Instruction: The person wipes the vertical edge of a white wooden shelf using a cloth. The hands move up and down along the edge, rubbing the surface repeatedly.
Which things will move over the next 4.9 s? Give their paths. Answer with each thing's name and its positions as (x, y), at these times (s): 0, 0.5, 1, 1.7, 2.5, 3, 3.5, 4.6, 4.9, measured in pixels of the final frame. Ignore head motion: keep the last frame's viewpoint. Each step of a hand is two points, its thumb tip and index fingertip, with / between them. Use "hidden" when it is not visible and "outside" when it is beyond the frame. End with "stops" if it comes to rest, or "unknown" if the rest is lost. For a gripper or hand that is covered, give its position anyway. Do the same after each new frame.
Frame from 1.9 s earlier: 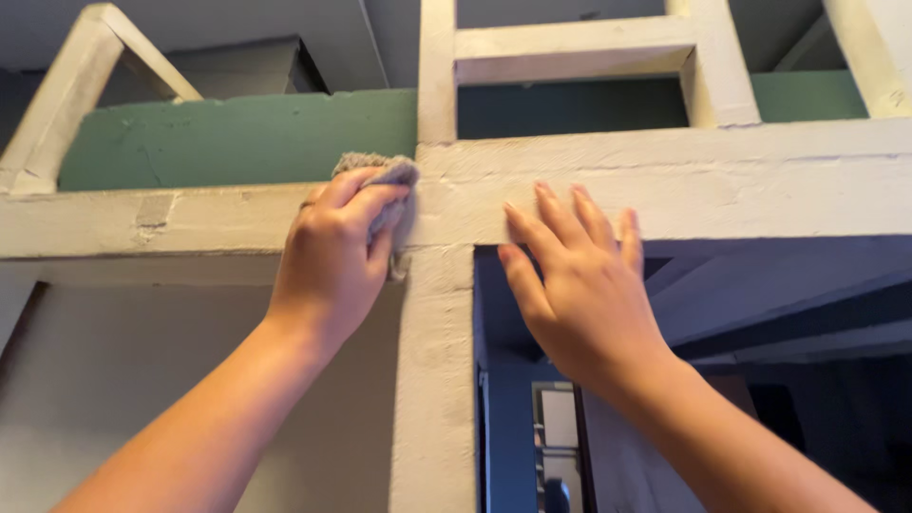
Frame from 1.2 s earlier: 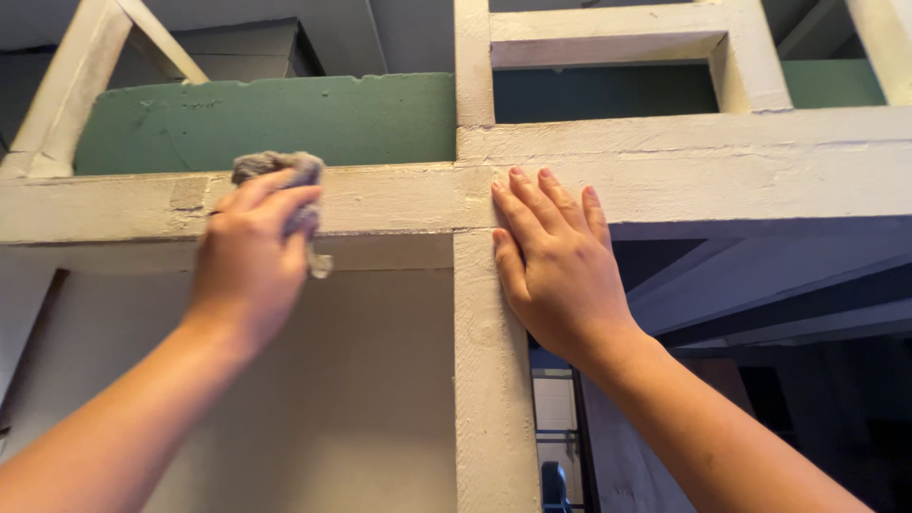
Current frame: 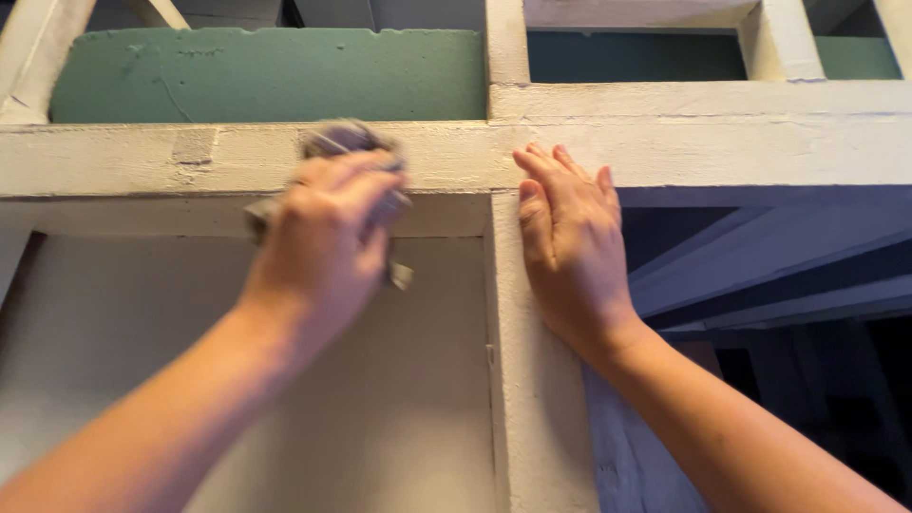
gray cleaning cloth: (348, 165) (432, 277) (471, 349) (494, 379) (488, 467) (503, 512) outside outside outside
left hand: (383, 215)/(403, 178) (465, 327)/(463, 259) (497, 428)/(518, 339) (514, 445)/(543, 378) outside/(548, 474) outside outside outside outside
right hand: (528, 187)/(521, 155) (529, 322)/(513, 258) (535, 415)/(527, 327) (551, 434)/(553, 386) outside/(547, 466) outside/(538, 502) outside outside outside

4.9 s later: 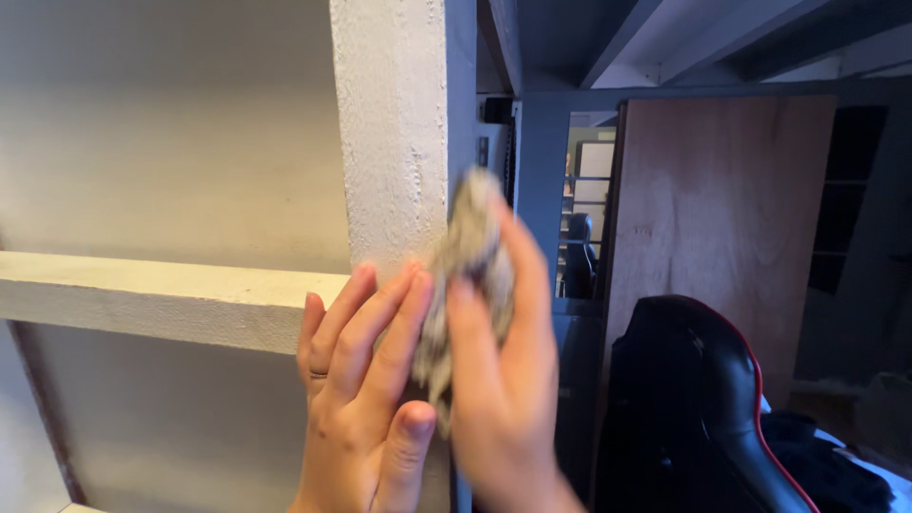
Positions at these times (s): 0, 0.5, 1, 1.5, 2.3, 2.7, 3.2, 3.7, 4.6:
gray cleaning cloth: (465, 278) (463, 272) (463, 397) (460, 301) (458, 281) (457, 379) (460, 411) (462, 401) (457, 381)
left hand: (427, 385)/(413, 289) (431, 379)/(411, 282) (469, 302)/(357, 211) (387, 284)/(335, 212) (400, 302)/(333, 217) (444, 314)/(323, 221) (439, 306)/(330, 225) (434, 326)/(334, 249) (415, 323)/(331, 237)
right hand: (468, 294)/(494, 215) (485, 269)/(488, 204) (472, 396)/(484, 324) (474, 310)/(483, 233) (462, 277)/(481, 217) (451, 390)/(469, 327) (462, 415)/(478, 353) (462, 405)/(480, 341) (458, 385)/(474, 318)

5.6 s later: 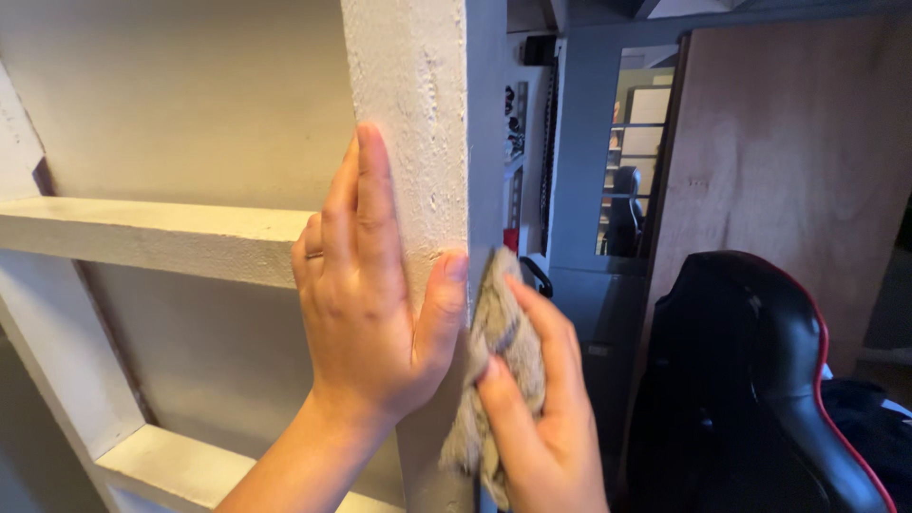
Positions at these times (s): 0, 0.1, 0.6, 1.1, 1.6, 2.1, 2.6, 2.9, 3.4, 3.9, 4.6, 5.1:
gray cleaning cloth: (496, 368) (504, 393) (503, 339) (500, 307) (500, 357) (503, 385) (515, 360) (500, 401) (515, 428) (506, 382) (506, 427) (503, 455)
left hand: (462, 260)/(356, 152) (460, 261)/(355, 152) (457, 262)/(353, 152) (456, 267)/(352, 148) (455, 269)/(354, 148) (460, 270)/(355, 148) (508, 321)/(360, 171) (495, 308)/(361, 169) (498, 353)/(397, 244) (483, 398)/(361, 312) (476, 401)/(407, 322) (475, 414)/(392, 324)
right hand: (496, 374)/(514, 300) (492, 376)/(509, 312) (497, 328)/(513, 263) (499, 323)/(513, 252) (500, 364)/(517, 290) (497, 388)/(513, 315) (501, 342)/(517, 284) (487, 392)/(505, 325) (500, 412)/(513, 352) (502, 397)/(514, 337) (497, 413)/(508, 353) (499, 450)/(508, 393)

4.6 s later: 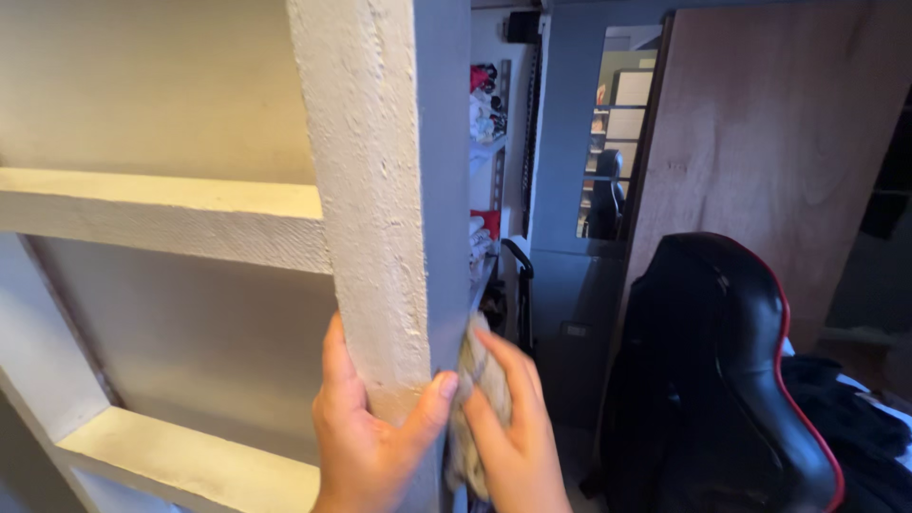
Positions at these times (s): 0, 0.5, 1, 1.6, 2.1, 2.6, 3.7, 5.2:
gray cleaning cloth: (477, 402) (476, 429) (464, 417) (465, 446) (466, 452) (474, 470) (468, 421) (476, 435)
left hand: (445, 376)/(374, 297) (444, 389)/(358, 299) (440, 384)/(359, 300) (438, 384)/(359, 301) (436, 388)/(354, 300) (442, 388)/(360, 300) (442, 394)/(356, 303) (440, 398)/(353, 305)
right hand: (469, 388)/(480, 328) (472, 425)/(481, 368) (463, 427)/(471, 367) (461, 456)/(467, 388) (466, 463)/(469, 394) (470, 475)/(476, 414) (464, 443)/(474, 373) (474, 438)/(479, 377)

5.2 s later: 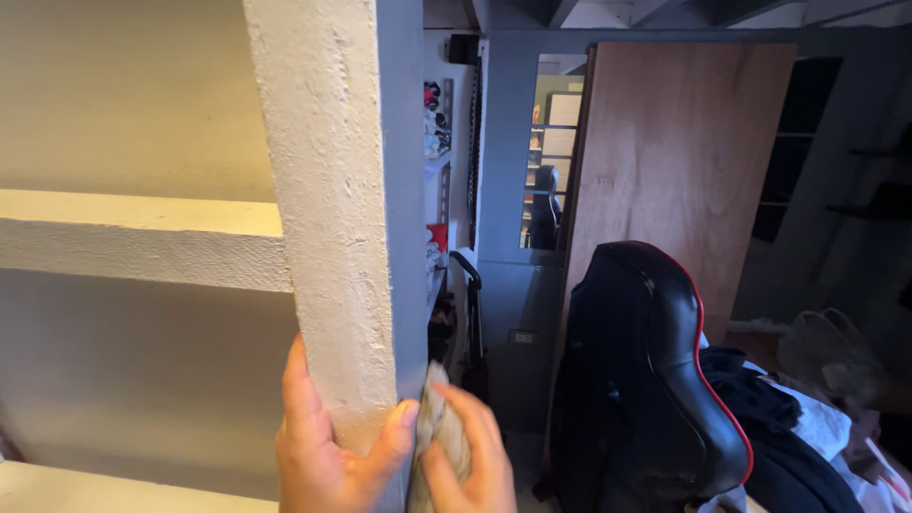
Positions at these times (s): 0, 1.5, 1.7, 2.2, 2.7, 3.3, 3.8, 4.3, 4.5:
gray cleaning cloth: (439, 439) (430, 496) (437, 464) (440, 448) (431, 477) (439, 497) (442, 493) (443, 489) (439, 445)
left hand: (405, 404)/(315, 318) (408, 412)/(308, 331) stops
right hand: (437, 443)/(440, 383) (423, 488)/(431, 426) (426, 454)/(437, 400) (430, 456)/(441, 396) (428, 494)/(441, 429) (434, 510)/(434, 450) (433, 487)/(434, 433) (433, 472)/(431, 430) (437, 449)/(441, 399)

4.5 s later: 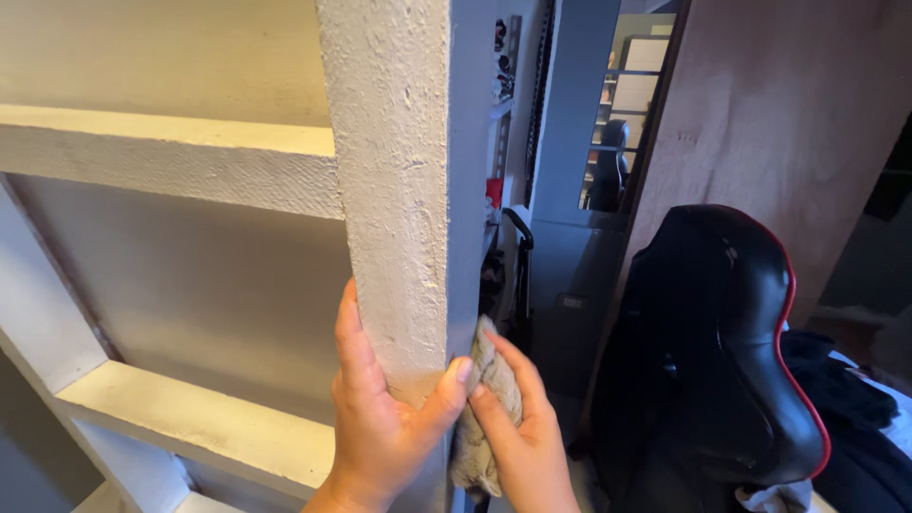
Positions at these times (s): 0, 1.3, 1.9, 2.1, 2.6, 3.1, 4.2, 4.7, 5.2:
gray cleaning cloth: (483, 402) (481, 395) (481, 417) (478, 437) (488, 401) (472, 439) (458, 468) (432, 467) outside
left hand: (458, 366)/(362, 277) (426, 350)/(371, 282) (430, 347)/(365, 284) (426, 347)/(365, 284) (400, 347)/(372, 286) (403, 348)/(366, 290) (414, 429)/(386, 323) (361, 425)/(390, 343) (348, 427)/(394, 357)
right hand: (481, 405)/(488, 357) (473, 386)/(484, 326) (473, 411)/(489, 357) (470, 420)/(485, 369) (477, 399)/(494, 340) (473, 438)/(488, 377) (441, 470)/(489, 403) (427, 504)/(404, 468) outside

